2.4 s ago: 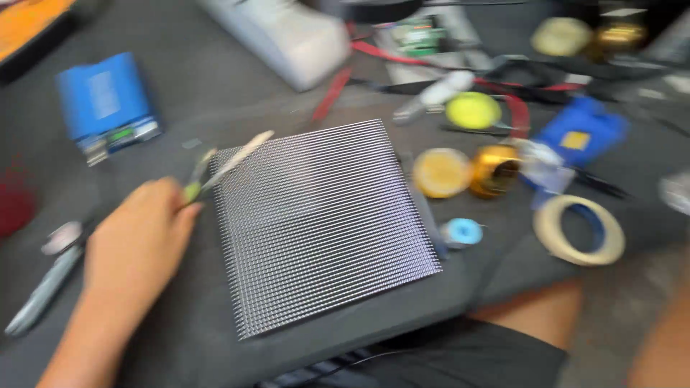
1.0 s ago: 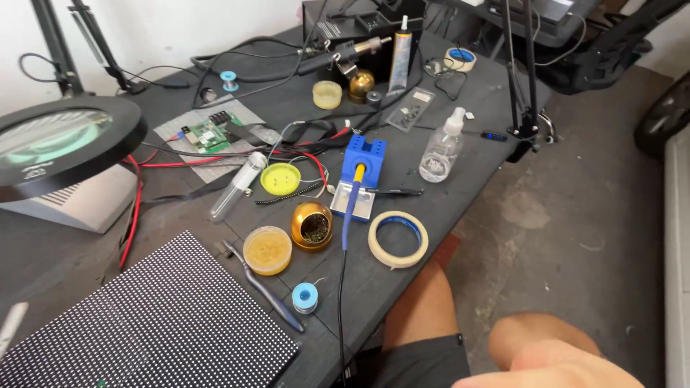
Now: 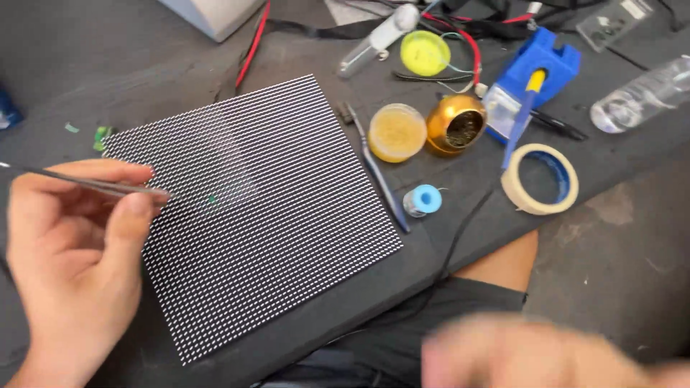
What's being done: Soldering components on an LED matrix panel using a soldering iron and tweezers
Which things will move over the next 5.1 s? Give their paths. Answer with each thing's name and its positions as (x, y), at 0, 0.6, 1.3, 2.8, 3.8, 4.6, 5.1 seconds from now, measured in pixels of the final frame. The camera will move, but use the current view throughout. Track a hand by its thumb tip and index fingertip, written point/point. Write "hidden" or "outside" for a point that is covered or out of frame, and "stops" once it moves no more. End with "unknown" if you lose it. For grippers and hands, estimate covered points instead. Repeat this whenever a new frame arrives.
metal tweezers: (86, 182) (70, 187) (90, 196) (181, 255) (182, 252) (170, 248) (62, 226)
clear tub of yellow flux: (397, 134) (401, 128) (288, 251) (289, 244) (291, 244) (290, 244) (315, 243)
left hand: (142, 195)/(108, 181) (109, 192)/(96, 179) (96, 199)/(117, 181) (195, 248)/(194, 246) (192, 248)/(195, 245) (187, 246)/(175, 241) (85, 216)/(74, 221)

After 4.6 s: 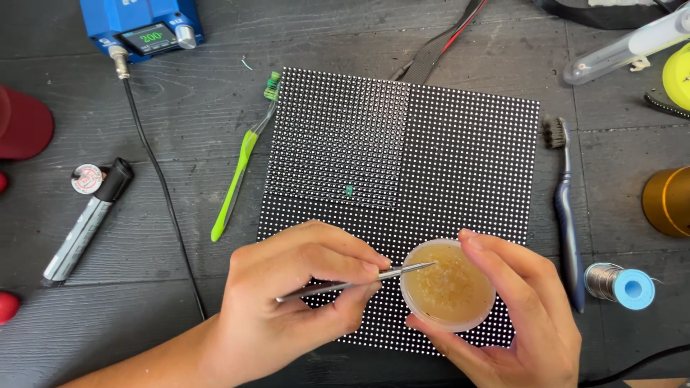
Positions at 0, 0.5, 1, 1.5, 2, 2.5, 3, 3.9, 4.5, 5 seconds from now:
metal tweezers: (358, 281) (267, 226) (290, 247) (314, 244) (321, 215) (323, 213) (315, 221) (251, 235) (243, 250) (262, 255)
clear tub of yellow flux: (447, 285) (477, 295) (517, 192) (374, 97) (369, 89) (369, 89) (369, 89) (369, 89) (359, 184) (354, 200)
left hand: (374, 282)/(370, 279) (291, 222)/(279, 224) (306, 241)/(323, 236) (319, 289)/(317, 268) (321, 245)/(317, 250) (320, 236)/(318, 249) (320, 235)/(313, 250) (270, 237)/(266, 229) (258, 246)/(248, 260) (270, 251)/(256, 269)
right hand: (410, 309)/(472, 245) (436, 319)/(508, 251) (499, 255)/(518, 131) (357, 146)/(356, 40) (386, 214)/(372, 178) (377, 235)/(370, 203) (376, 242)/(374, 214) (365, 167)/(368, 34) (361, 219)/(344, 137) (360, 236)/(340, 153)

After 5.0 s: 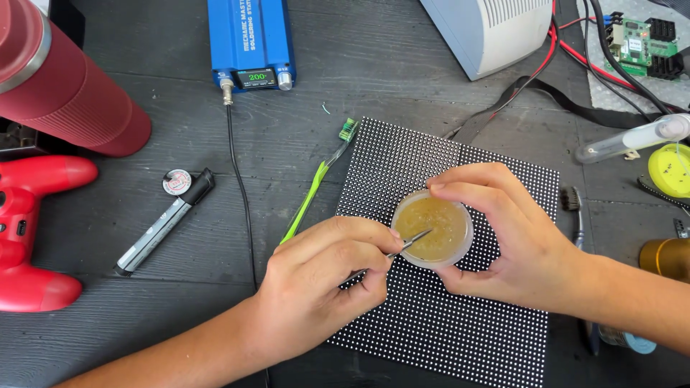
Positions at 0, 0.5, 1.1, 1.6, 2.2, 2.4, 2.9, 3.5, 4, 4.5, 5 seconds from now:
metal tweezers: (384, 258) (382, 260) (386, 262) (369, 253) (385, 254) (389, 249) (394, 239) (394, 240) (391, 248) (387, 255) (354, 211)
clear tub of yellow flux: (431, 228) (434, 231) (434, 235) (441, 212) (435, 84) (431, 96) stops
left hand: (388, 256)/(381, 268) (385, 257)/(375, 273) (387, 261)/(378, 278) (376, 251)/(366, 263) (385, 287)/(379, 281) (391, 274)/(378, 281) (394, 261)/(383, 272) (394, 254)/(382, 273) (396, 267)/(380, 283) (398, 278)/(380, 289) (357, 217)/(345, 225)
right hand: (430, 260)/(437, 189) (432, 264)/(439, 194) (432, 265)/(439, 195) (438, 244)/(451, 167) (433, 115)/(450, 56) (436, 123)/(450, 61) (443, 250)/(448, 238) (439, 253)/(444, 246) (441, 256)/(446, 247) (444, 250)/(451, 236) (470, 142)/(453, 96)

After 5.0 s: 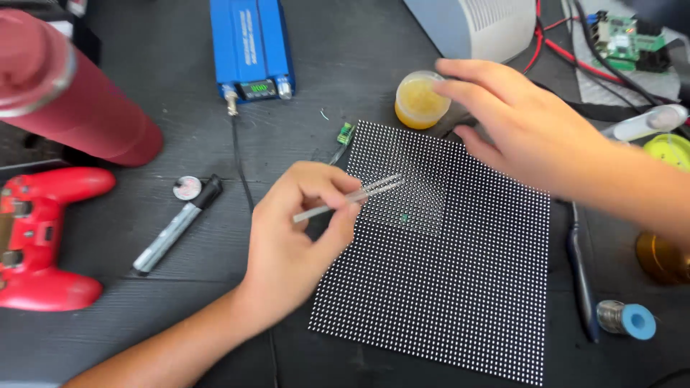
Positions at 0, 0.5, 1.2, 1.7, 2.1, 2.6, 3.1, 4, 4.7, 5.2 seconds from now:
metal tweezers: (348, 198) (337, 183) (330, 183) (318, 174) (318, 176) (315, 171) (332, 173) (314, 194) (316, 220) (316, 220)
clear tub of yellow flux: (422, 100) (427, 99) (419, 151) (416, 157) (413, 158) (421, 153) (423, 72) (410, 82) stops
blue spool of solder wire: (626, 320) (626, 320) (626, 320) (626, 320) (626, 320) (626, 320) (626, 320) (626, 320) (685, 354) outside
left hand: (351, 204)/(340, 211) (336, 199)/(315, 194) (330, 198)/(311, 195) (316, 182)/(298, 183) (317, 181)/(301, 183) (310, 173)/(292, 177) (328, 191)/(305, 186) (316, 218)/(313, 217) (370, 228)/(363, 228) outside
right hand: (459, 135)/(440, 92) (427, 139)/(401, 69) (415, 197)/(386, 129) (402, 205)/(385, 128) (396, 207)/(382, 133) (400, 201)/(391, 132) (398, 104)/(415, 36) outside outside outside

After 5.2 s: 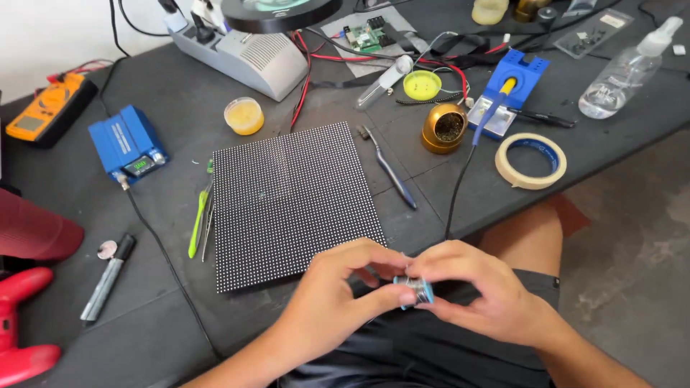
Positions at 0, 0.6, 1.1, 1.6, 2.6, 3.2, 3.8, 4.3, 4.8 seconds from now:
blue spool of solder wire: (413, 292) (467, 299) (478, 312) (487, 306) (528, 302) (546, 273) (546, 283) (417, 255) (312, 239)
blue and yellow soldering iron: (494, 106) (494, 106) (494, 106) (494, 106) (494, 106) (496, 102) (457, 152) (132, 281) (180, 303)
left hand: (411, 292)/(411, 264) (458, 284)/(455, 282) (462, 281)/(459, 285) (460, 285)/(456, 287) (498, 266)/(499, 267) (480, 105)/(516, 95) (474, 168)/(495, 151) (89, 290)/(106, 270) (157, 289)/(157, 284)
right hand: (426, 302)/(417, 275) (466, 315)/(464, 284) (486, 325)/(476, 295) (511, 314)/(485, 283) (542, 313)/(519, 272) (548, 278)/(545, 255) (530, 292)/(538, 270) (385, 262)/(391, 251) (283, 235)/(284, 230)

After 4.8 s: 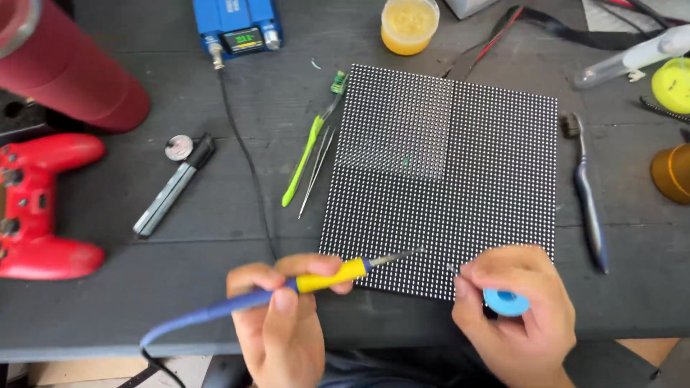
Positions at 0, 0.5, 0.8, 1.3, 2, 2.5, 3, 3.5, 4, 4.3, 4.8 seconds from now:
blue spool of solder wire: (505, 301) (512, 303) (512, 307) (510, 310) (507, 309) (506, 309) (506, 310) (504, 311) (505, 311) (508, 312) (521, 322)
blue and yellow soldering iron: (282, 290) (312, 289) (317, 289) (323, 286) (321, 285) (319, 286) (319, 286) (317, 288) (315, 292) (309, 299) (277, 360)
left hand: (283, 295)/(281, 285) (304, 297)/(302, 285) (310, 296)/(309, 283) (315, 293)/(314, 282) (315, 290)/(313, 280) (313, 291)/(311, 281) (313, 292)/(311, 282) (312, 294)/(310, 284) (310, 296)/(309, 286) (309, 298)/(309, 287) (291, 379)/(296, 334)
right hand: (460, 272)/(479, 277) (463, 280)/(490, 281) (462, 285)/(490, 286) (459, 290)/(487, 289) (457, 288)/(485, 288) (456, 286)/(484, 288) (457, 287)/(485, 289) (455, 287)/(484, 289) (457, 286)/(482, 288) (458, 290)/(481, 291) (469, 296)/(493, 300)

